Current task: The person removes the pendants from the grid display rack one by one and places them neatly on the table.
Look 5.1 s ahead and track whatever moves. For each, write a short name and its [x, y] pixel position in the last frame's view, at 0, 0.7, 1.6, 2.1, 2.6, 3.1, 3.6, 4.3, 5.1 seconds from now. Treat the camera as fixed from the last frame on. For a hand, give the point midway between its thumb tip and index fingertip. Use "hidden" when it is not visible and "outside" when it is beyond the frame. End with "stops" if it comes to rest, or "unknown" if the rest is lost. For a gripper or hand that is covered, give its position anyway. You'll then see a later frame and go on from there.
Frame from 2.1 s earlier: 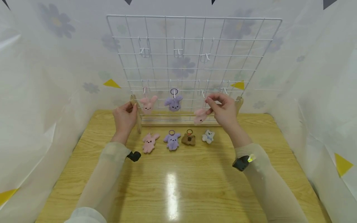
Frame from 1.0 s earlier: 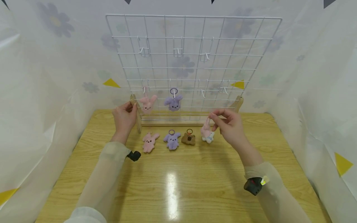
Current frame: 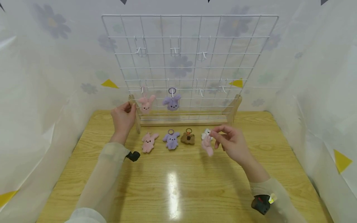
pink plush bunny keychain: [208, 146] [207, 160] [208, 167] [207, 161] [207, 160] [205, 159] [208, 159] stops
right hand: [214, 134] [215, 149] [217, 153] [215, 145] [212, 144] [209, 142] [211, 141] [212, 140] [208, 130]

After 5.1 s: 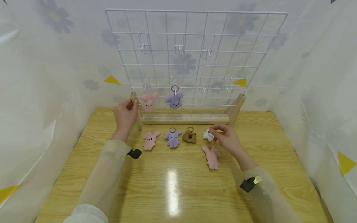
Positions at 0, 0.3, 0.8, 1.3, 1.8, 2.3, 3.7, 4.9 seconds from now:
purple plush bunny keychain: [175, 101] [175, 101] [175, 101] [175, 101] [175, 101] [173, 101] [175, 107] [179, 123]
right hand: [211, 130] [204, 123] [190, 110] [182, 101] [179, 93] [179, 92] [180, 93] [183, 111]

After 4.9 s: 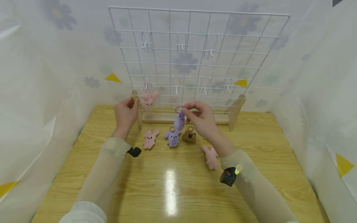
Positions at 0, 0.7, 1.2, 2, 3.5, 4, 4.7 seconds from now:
purple plush bunny keychain: [179, 122] [185, 132] [190, 140] [193, 151] [194, 170] [192, 171] [191, 165]
right hand: [184, 110] [192, 122] [198, 131] [202, 142] [203, 163] [201, 163] [199, 152]

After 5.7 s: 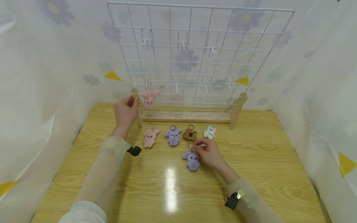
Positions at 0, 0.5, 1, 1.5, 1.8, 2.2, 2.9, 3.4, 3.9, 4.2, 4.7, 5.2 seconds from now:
right hand: [194, 146] [192, 144] [194, 140] [189, 135] [184, 127] [174, 118] [158, 103] [151, 93] [150, 87] stops

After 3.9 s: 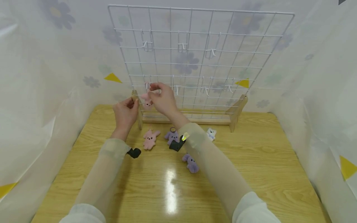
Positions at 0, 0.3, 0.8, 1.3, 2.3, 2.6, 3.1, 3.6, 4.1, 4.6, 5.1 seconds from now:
pink plush bunny keychain: [147, 101] [147, 101] [148, 101] [148, 103] [147, 112] [148, 117] [153, 127] [159, 137] [161, 145] [166, 151] [168, 156]
right hand: [150, 89] [148, 88] [149, 87] [149, 87] [148, 94] [149, 100] [154, 111] [161, 125] [163, 135] [167, 142] [169, 147]

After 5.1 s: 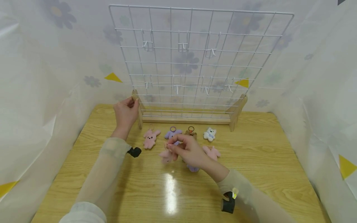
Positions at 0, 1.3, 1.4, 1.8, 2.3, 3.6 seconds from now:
pink plush bunny keychain: [168, 155] [172, 169] [172, 169] [172, 166] [172, 163] [170, 159]
right hand: [170, 147] [175, 161] [174, 160] [174, 153] [172, 148] [174, 146]

